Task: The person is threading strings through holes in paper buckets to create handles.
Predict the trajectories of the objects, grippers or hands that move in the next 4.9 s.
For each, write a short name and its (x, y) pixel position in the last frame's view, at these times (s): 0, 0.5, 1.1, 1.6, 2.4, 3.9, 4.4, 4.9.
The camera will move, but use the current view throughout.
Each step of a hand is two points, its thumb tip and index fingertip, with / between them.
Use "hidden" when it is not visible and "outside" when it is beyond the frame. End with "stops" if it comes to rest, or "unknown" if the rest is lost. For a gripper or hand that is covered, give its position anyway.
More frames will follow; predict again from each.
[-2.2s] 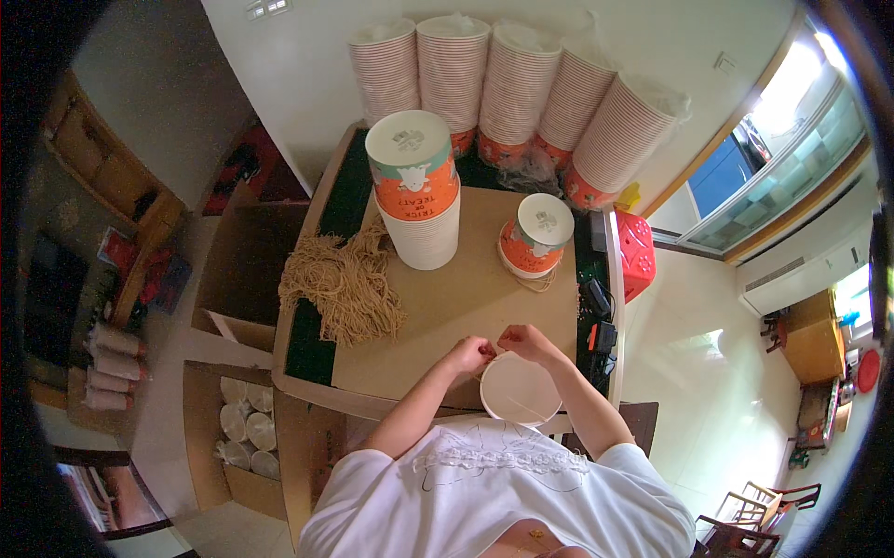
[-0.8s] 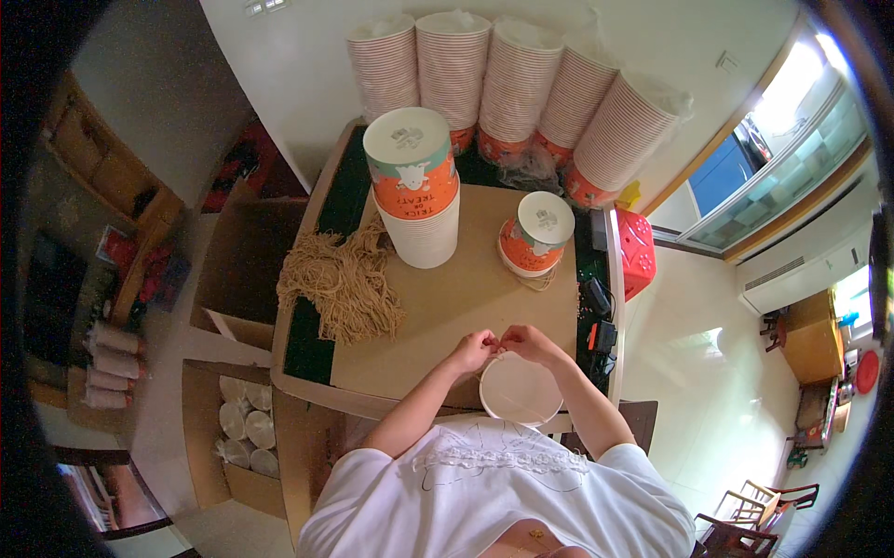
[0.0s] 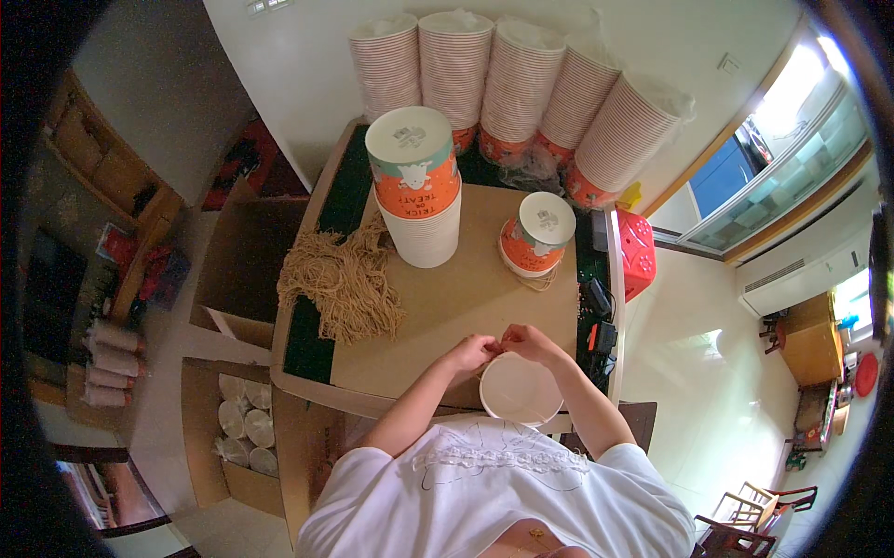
left hand: (498, 357)/(502, 354) (496, 340)/(497, 338) (506, 341)/(505, 344) (503, 338)/(499, 339) (504, 341)/(500, 341) (499, 337)/(492, 340) (495, 351)/(497, 345) (500, 342)/(503, 346)
right hand: (502, 346)/(505, 345) (500, 348)/(502, 350) (508, 335)/(507, 336) (510, 331)/(510, 337) (509, 324)/(515, 342) (508, 336)/(509, 340) stops

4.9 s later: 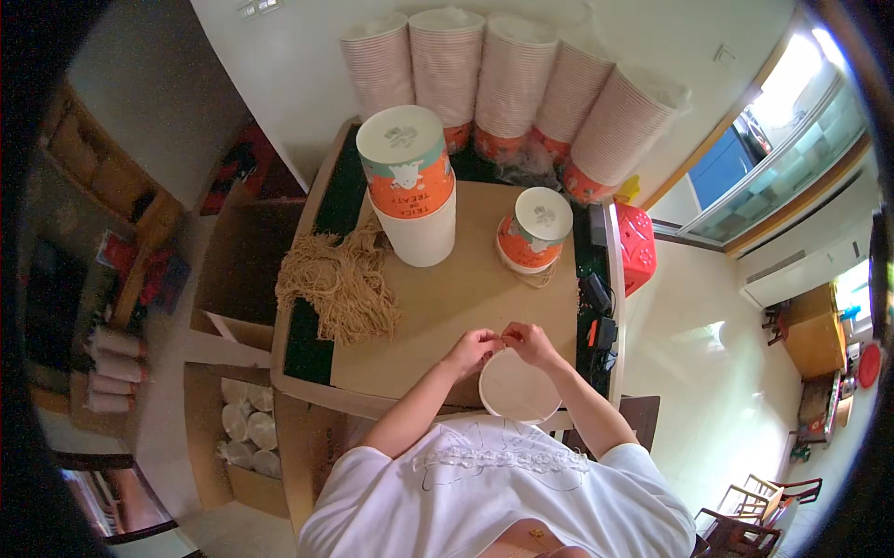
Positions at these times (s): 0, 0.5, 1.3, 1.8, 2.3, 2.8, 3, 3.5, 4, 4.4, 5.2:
left hand: (498, 340)/(501, 344) (490, 335)/(494, 339) (490, 338)/(494, 337) (490, 337)/(493, 337) (490, 336)/(493, 337) (493, 335)/(496, 331) (494, 337)/(497, 334) (482, 332)/(484, 333) (484, 338)/(488, 339) (485, 335)/(488, 336) (496, 335)/(498, 334)

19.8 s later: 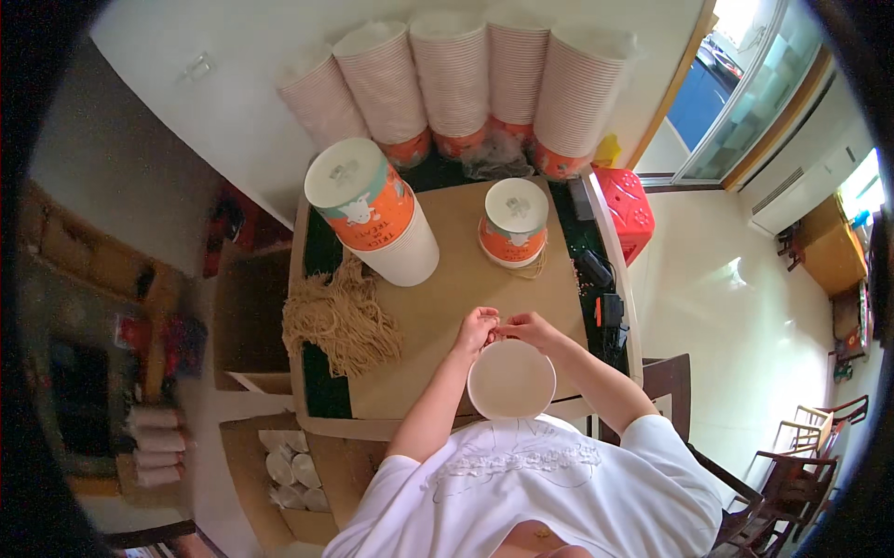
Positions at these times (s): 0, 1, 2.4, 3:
orange printed paper bucket: (511, 381) (507, 377) (515, 356) (511, 304)
left hand: (497, 320)/(497, 314) (500, 327)/(501, 332) (479, 344)/(479, 333) (468, 336)/(459, 305)
right hand: (502, 328)/(506, 336) (508, 318)/(510, 324) (541, 331)/(535, 332) (568, 294)/(559, 271)

